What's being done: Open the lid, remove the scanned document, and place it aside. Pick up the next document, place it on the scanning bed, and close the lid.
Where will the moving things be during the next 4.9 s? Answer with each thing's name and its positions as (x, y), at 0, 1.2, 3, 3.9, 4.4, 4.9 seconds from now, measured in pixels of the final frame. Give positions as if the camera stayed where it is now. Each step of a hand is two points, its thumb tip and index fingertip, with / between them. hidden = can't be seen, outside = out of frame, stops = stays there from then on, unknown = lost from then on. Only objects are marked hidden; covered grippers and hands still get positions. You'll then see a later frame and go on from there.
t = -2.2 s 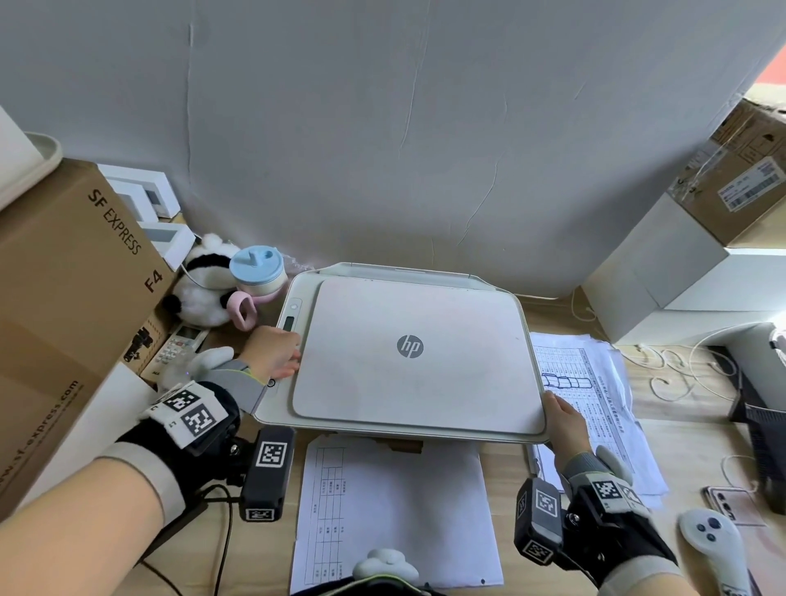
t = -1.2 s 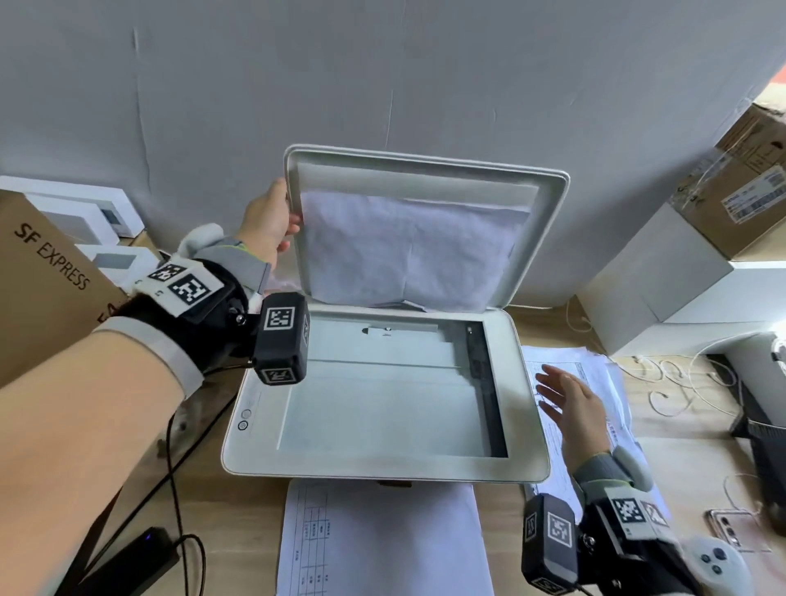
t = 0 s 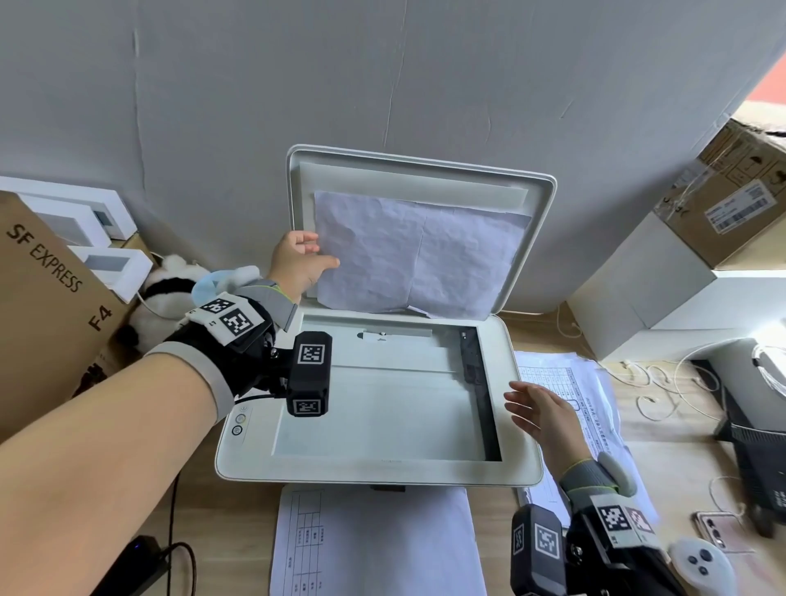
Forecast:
creased handwritten paper sheet: (420, 256) (410, 415) (577, 454) stops
torn paper sheet with printed table: (377, 551) (377, 551) (377, 551) (373, 565) (396, 559) (412, 412)
left hand: (339, 258)/(317, 237) (293, 376)/(316, 390) (324, 466)/(343, 477) (285, 540)/(281, 548) (302, 543)/(317, 548) (306, 379)/(315, 374)
right hand: (530, 390)/(509, 386) (517, 342)/(484, 375) (617, 532)/(608, 524) (463, 528)/(465, 534) (496, 544)/(481, 531) (508, 429)/(503, 424)

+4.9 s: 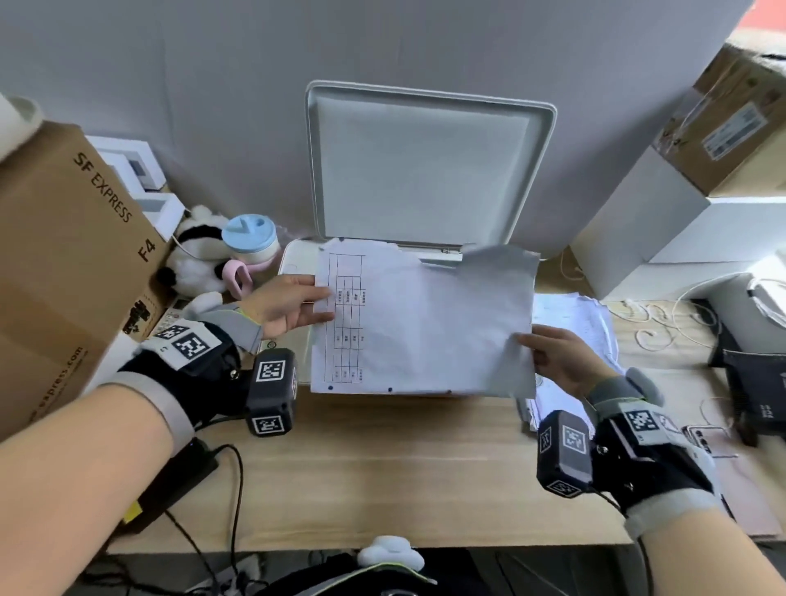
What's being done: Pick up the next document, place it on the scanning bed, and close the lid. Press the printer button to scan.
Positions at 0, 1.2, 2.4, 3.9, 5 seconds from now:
white HP printer lid: (425, 167) (425, 167) (418, 281) (412, 312) (412, 312)
torn paper sheet with printed table: (425, 322) (408, 307) (408, 341) hidden hidden
left hand: (332, 292)/(339, 288) (325, 299)/(316, 301) (292, 254)/(298, 260) (278, 312)/(280, 318) (268, 309)/(271, 323)
right hand: (511, 335)/(507, 335) (489, 310)/(498, 319) (547, 276)/(529, 287) (530, 330)/(520, 337) (536, 349)/(523, 348)

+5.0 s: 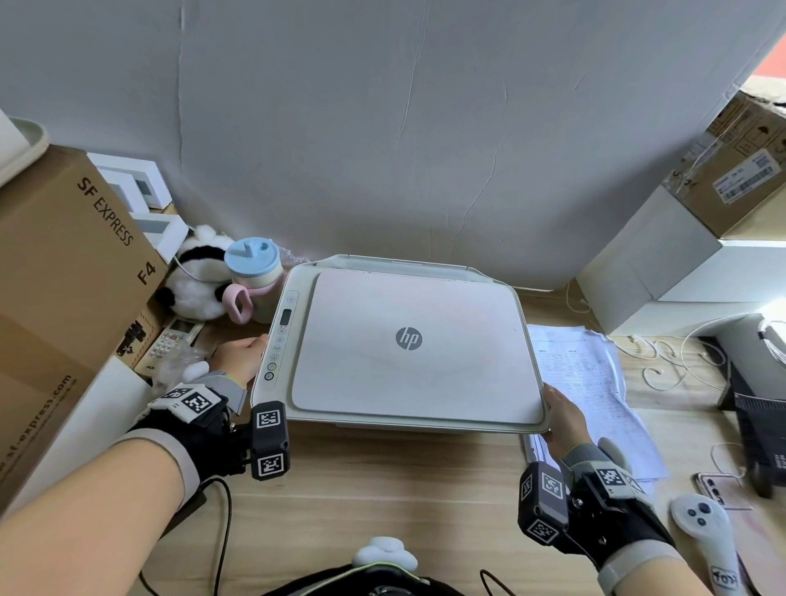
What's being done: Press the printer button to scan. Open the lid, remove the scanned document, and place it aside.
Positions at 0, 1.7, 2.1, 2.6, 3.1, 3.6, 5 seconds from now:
white HP printer lid: (415, 345) (415, 345) (415, 345) (415, 345) (415, 345) (415, 345) (434, 198)
left hand: (267, 337)/(270, 352) (265, 336)/(269, 348) (265, 337)/(269, 346) (264, 336)/(268, 347) (266, 336)/(270, 355) (286, 331)/(290, 334) (322, 187)/(316, 164)

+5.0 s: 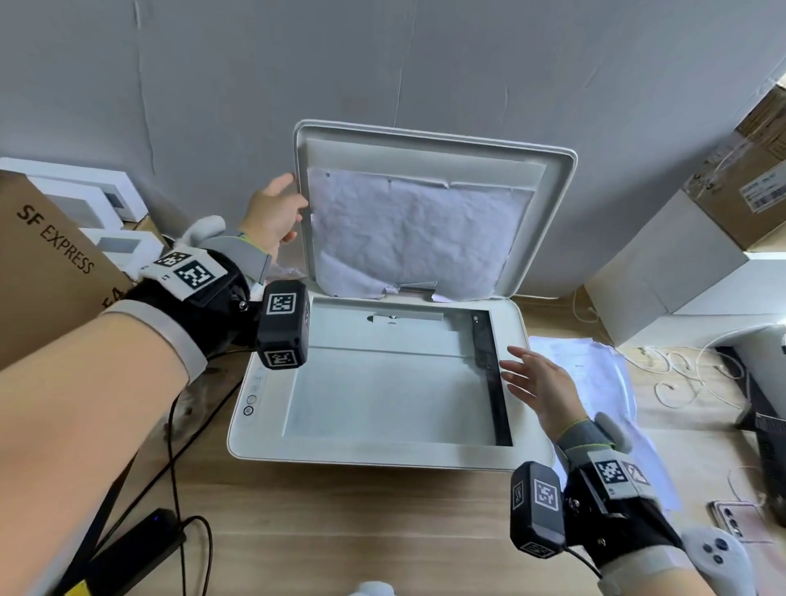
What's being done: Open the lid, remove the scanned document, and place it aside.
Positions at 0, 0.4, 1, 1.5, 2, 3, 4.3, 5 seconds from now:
torn paper sheet with printed table: (415, 236) (415, 236) (417, 236) (419, 235) (408, 240) (387, 361) (633, 396) (593, 432)
left hand: (302, 202)/(295, 175) (326, 243)/(313, 223) (339, 242)/(319, 227) (331, 245)/(320, 231) (326, 247)/(306, 234) (311, 367)/(322, 380) (361, 345)/(366, 315) (329, 340)/(337, 316)
right hand: (525, 359)/(506, 348) (524, 367)/(506, 360) (523, 356)/(509, 348) (501, 264)/(509, 249) (496, 269)/(496, 258) (548, 327)/(495, 362) (596, 457)/(632, 470) (626, 482)/(646, 485)

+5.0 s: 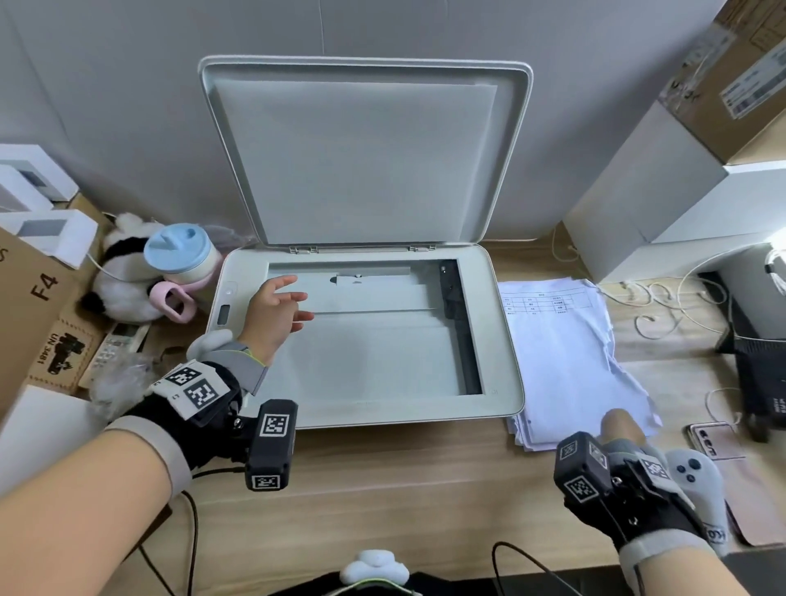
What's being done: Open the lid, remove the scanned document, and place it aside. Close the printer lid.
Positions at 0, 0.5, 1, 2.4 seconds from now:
white HP printer lid: (366, 154) (366, 154) (372, 154) (372, 329)
left hand: (288, 306)/(295, 280) (245, 236)/(230, 217) (219, 136)/(230, 120) (264, 319)/(271, 326)
right hand: (600, 417)/(618, 418) (529, 263)/(521, 256) (505, 150)/(511, 140) (491, 317)/(481, 324)

